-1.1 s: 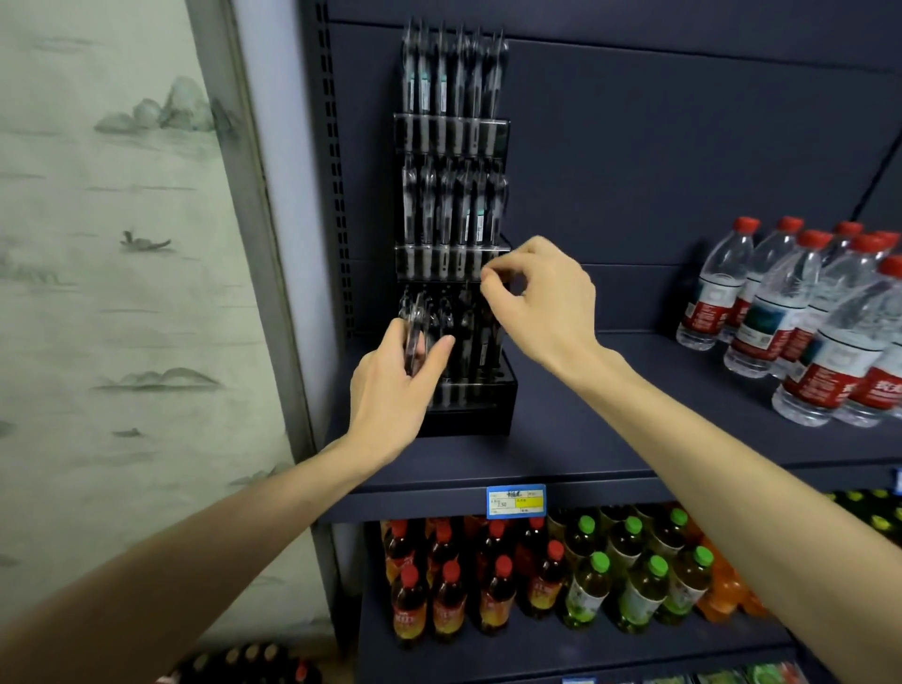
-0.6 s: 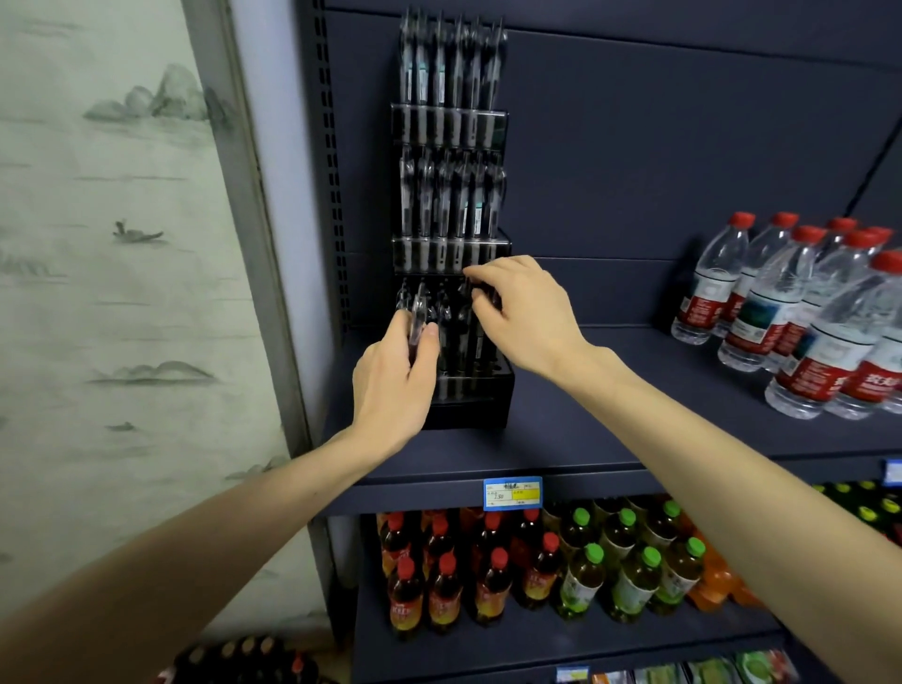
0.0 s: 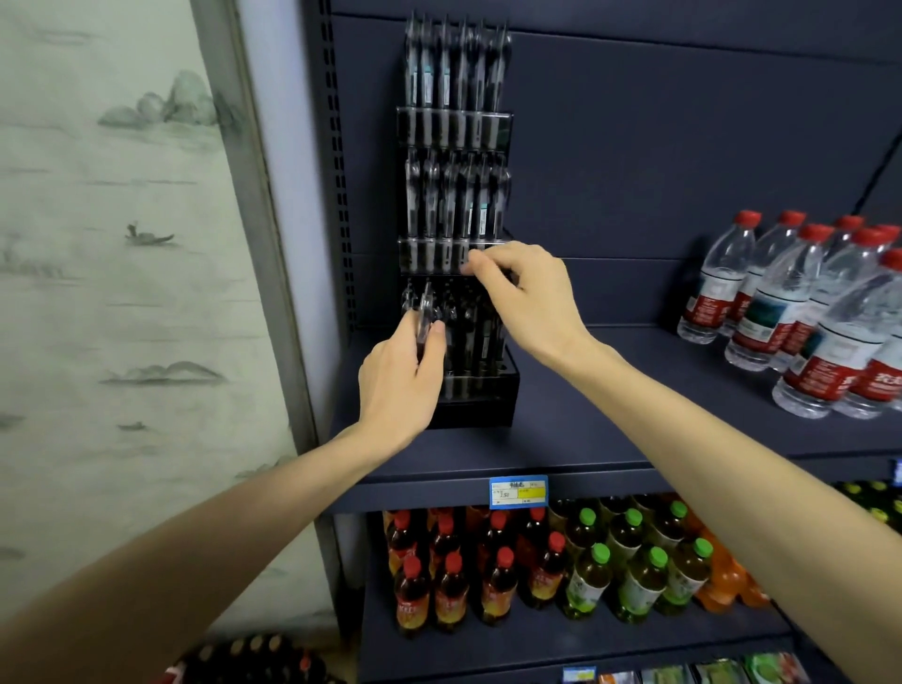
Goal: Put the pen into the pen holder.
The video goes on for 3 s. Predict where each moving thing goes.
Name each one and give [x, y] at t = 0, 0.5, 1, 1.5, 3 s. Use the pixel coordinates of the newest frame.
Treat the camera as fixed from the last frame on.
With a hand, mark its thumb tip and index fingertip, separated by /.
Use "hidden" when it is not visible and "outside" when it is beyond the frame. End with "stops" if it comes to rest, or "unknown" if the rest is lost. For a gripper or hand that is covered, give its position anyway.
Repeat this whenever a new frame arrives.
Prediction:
black gel pen with clear barrel: [424, 330] [433, 335] [450, 341] [446, 344] [478, 358]
black gel pen with clear barrel: [486, 322] [499, 311] [502, 310] [496, 311] [517, 324]
left hand: [436, 323]/[434, 343] [425, 321]/[430, 337] [453, 298]/[451, 293] [443, 290]/[428, 273] [477, 335]/[483, 335]
right hand: [468, 258]/[468, 290] [515, 243]/[509, 264] [511, 244]/[504, 257] [495, 244]/[489, 252] [528, 274]/[523, 273]

